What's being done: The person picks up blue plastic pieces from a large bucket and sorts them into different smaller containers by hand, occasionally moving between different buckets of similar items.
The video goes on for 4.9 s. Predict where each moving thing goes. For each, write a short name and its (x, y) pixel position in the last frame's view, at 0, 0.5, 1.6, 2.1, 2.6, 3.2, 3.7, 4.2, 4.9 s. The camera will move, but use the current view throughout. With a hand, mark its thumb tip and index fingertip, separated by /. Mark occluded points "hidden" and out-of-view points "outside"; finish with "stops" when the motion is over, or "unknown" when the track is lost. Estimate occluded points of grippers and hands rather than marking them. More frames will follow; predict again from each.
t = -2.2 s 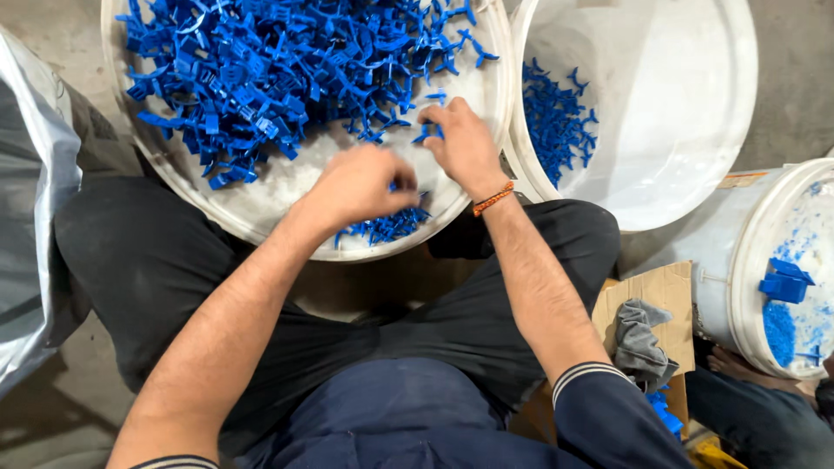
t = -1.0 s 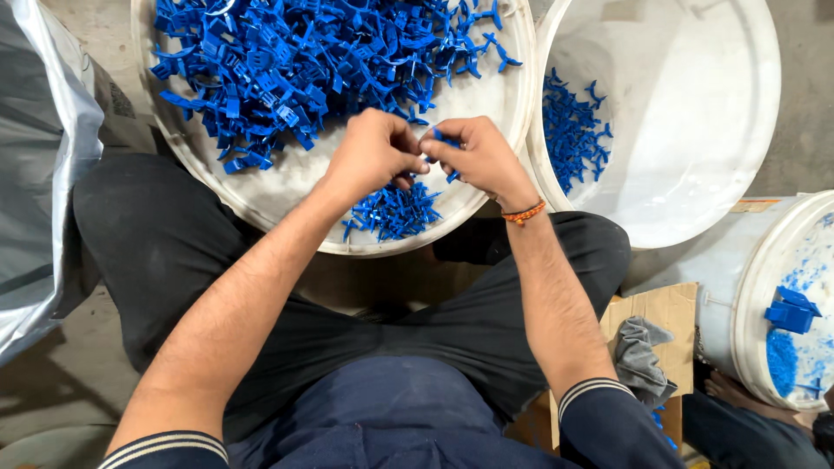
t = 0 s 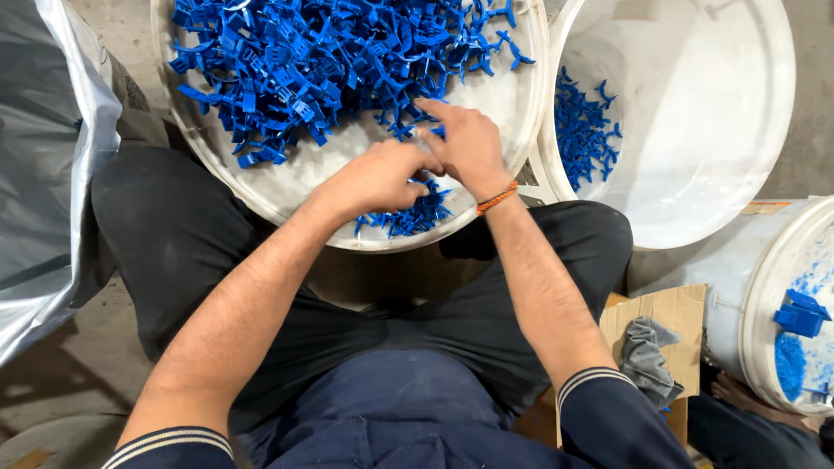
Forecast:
handful of blue plastic pieces: (437, 132) (461, 122) (469, 124) (467, 124) (479, 116) (472, 119) (469, 124) (438, 140) (536, 117)
handful of blue plastic clips: hidden hidden (414, 139) (420, 136) (409, 137) (410, 135) (391, 118) (394, 128) (395, 138)
left hand: (420, 192)/(436, 174) (404, 129)/(398, 121) (417, 152)/(414, 131) (427, 147)/(427, 123) (424, 106)/(419, 118) (428, 140)/(419, 125) (405, 98)/(400, 96) (409, 106)/(402, 105) (404, 118)/(401, 112)
right hand: (420, 132)/(419, 103) (439, 119)/(439, 119) (449, 114)/(441, 113) (451, 109)/(440, 102) (464, 97)/(457, 93) (455, 116)/(457, 120) (443, 140)/(444, 129) (430, 157)/(440, 145) (522, 116)/(525, 108)

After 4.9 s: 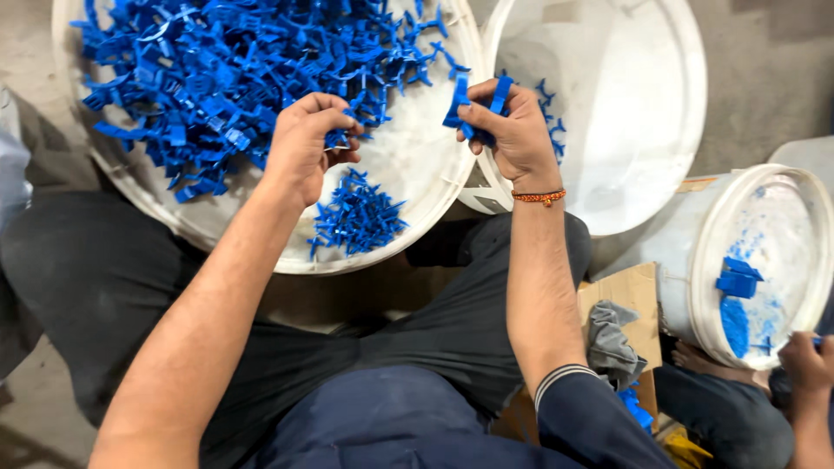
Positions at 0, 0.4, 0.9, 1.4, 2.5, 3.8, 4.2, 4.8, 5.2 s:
handful of blue plastic pieces: (478, 108) (582, 93) hidden hidden hidden hidden hidden hidden hidden
handful of blue plastic clips: (339, 138) (340, 133) (355, 134) (361, 130) (365, 142) hidden hidden hidden hidden
handful of blue plastic sprues: hidden hidden hidden (400, 102) (410, 180) (426, 94) (372, 131) (394, 118) (351, 107)
left hand: (346, 117)/(342, 111) (344, 115)/(349, 106) (362, 120)/(362, 114) (377, 135)/(382, 109) (380, 148)/(372, 142) (380, 118)/(367, 117) (344, 93)/(353, 99) (336, 114)/(330, 123) (298, 110)/(295, 113)
right hand: (465, 109)/(467, 100) (560, 96)/(576, 83) (501, 95)/(501, 81) (398, 110)/(389, 103) (387, 174)/(398, 181) (401, 104)/(424, 109) (356, 142)/(360, 135) (374, 118)/(366, 134) (329, 115)/(319, 116)

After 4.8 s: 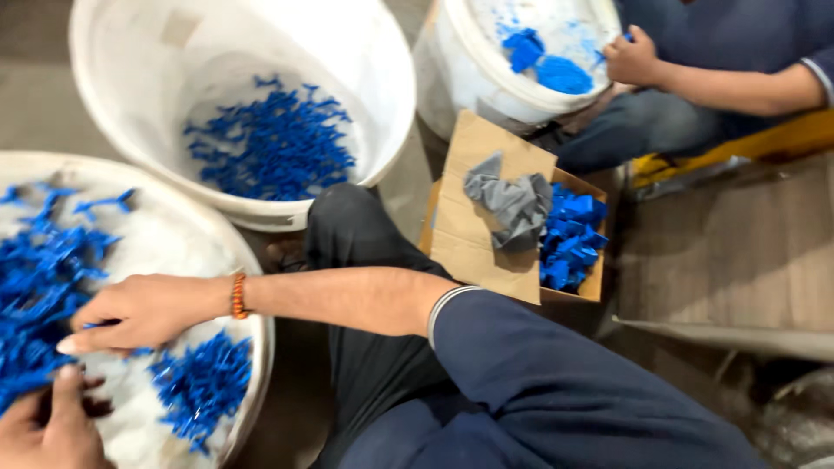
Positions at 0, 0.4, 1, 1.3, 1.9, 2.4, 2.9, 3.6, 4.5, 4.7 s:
handful of blue plastic sprues: (102, 324) (69, 357) (71, 325) (76, 316) (134, 286) (84, 305) (30, 328) (84, 322) (122, 326) (84, 354)
left hand: (75, 370)/(86, 374) (83, 374)/(88, 374) (147, 409)/(139, 390) (155, 417)/(142, 394) (97, 389)/(78, 389) (69, 367)/(98, 364) (105, 375)/(112, 367) (148, 395)/(141, 379) (81, 414)/(55, 412) (53, 404)/(45, 385)
right hand: (73, 359)/(106, 356) (48, 398)/(62, 391) (37, 308)/(40, 336) (15, 326)/(65, 338) (130, 322)/(140, 283) (71, 350)/(93, 341) outside (18, 333)/(28, 343) (131, 346)/(145, 315) (65, 399)/(103, 386)

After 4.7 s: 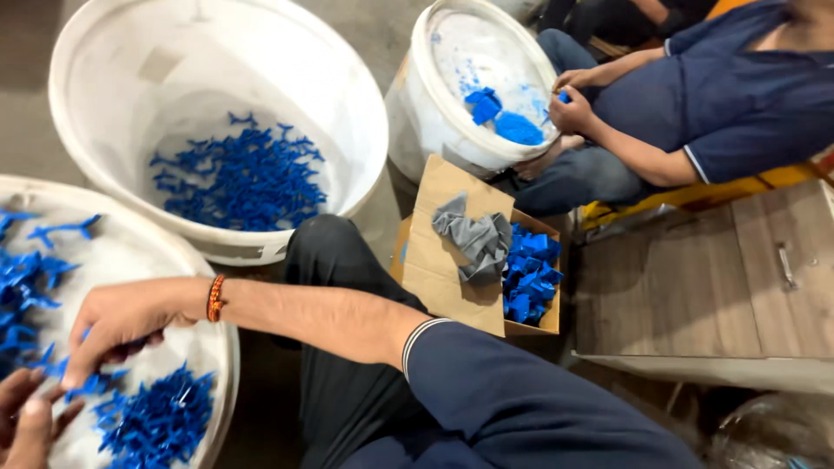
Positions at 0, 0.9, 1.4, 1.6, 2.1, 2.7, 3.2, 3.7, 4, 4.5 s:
handful of blue plastic sprues: (94, 339) (89, 321) (79, 335) (96, 334) (261, 120) hidden hidden hidden hidden hidden
left hand: (53, 394)/(44, 376) (89, 406)/(86, 410) (36, 396)/(55, 400) (17, 398)/(38, 402) (68, 363)/(76, 361) (52, 383)/(62, 391) (57, 382)/(29, 379) (74, 388)/(27, 387) (102, 384)/(65, 386) (119, 381)/(80, 384)
right hand: (74, 381)/(109, 372) (36, 320)/(57, 339) (13, 314)/(39, 348) (15, 302)/(69, 341) (268, 69)/(253, 100) (225, 94)/(243, 92) (40, 222)/(26, 117) unknown

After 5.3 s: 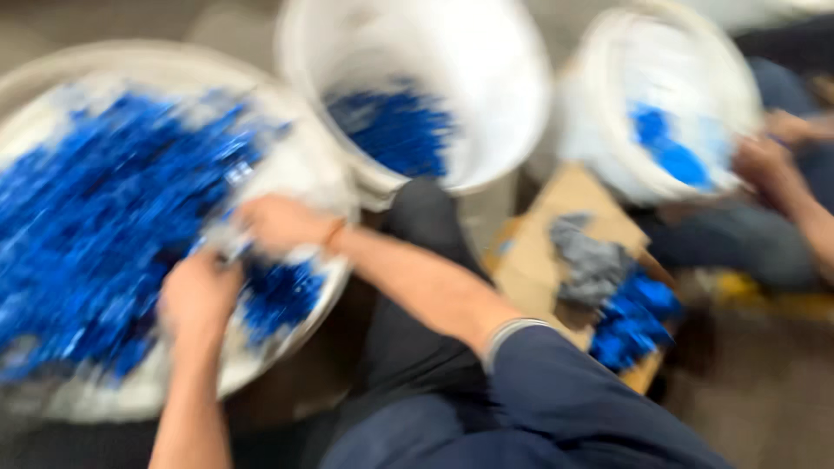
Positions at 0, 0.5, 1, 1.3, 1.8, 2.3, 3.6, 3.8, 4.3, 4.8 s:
bunch of blue plastic clips: hidden (170, 263) (159, 271) (161, 284) (175, 280) (205, 284) (193, 292) (188, 286) (174, 289) (169, 290)
left hand: (231, 267)/(218, 267) (181, 248)/(182, 242) (135, 260)/(136, 250) (146, 266)/(148, 253) (164, 255)/(171, 262) (155, 256)/(201, 261) (171, 253)/(190, 270) (183, 252)/(194, 275) (186, 261)/(179, 264) (181, 265)/(191, 269)
right hand: (245, 240)/(232, 232) (200, 246)/(193, 232) (230, 271)/(213, 274) (219, 248)/(210, 244) (240, 246)/(228, 237) (209, 259)/(205, 244) (238, 280)/(238, 269) (209, 207)/(202, 185) (255, 234)/(245, 217) (229, 231)/(224, 228)

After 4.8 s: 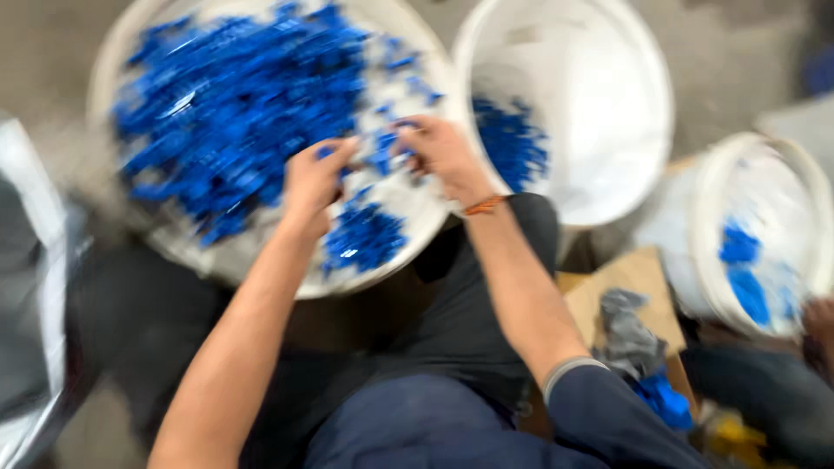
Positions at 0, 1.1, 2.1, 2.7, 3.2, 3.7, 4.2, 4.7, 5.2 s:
bunch of blue plastic clips: (330, 159) (359, 176) (269, 167) (306, 185) (326, 169) (332, 170) (341, 176) (356, 184) (343, 197)
left hand: (353, 142)/(354, 151) (348, 152)/(348, 146) (270, 143)/(281, 160) (309, 142)/(320, 153) (338, 144)/(331, 152) (348, 144)/(336, 145) (359, 152)/(353, 156) (366, 171)/(366, 180) (357, 171)/(353, 177)
right hand: (400, 134)/(391, 130) (392, 137)/(381, 142) (352, 191)/(353, 182) (346, 171)/(339, 147) (379, 151)/(370, 127) (375, 172)/(383, 148) (365, 169)/(363, 149) (366, 159)/(356, 135) (368, 180)/(371, 181)

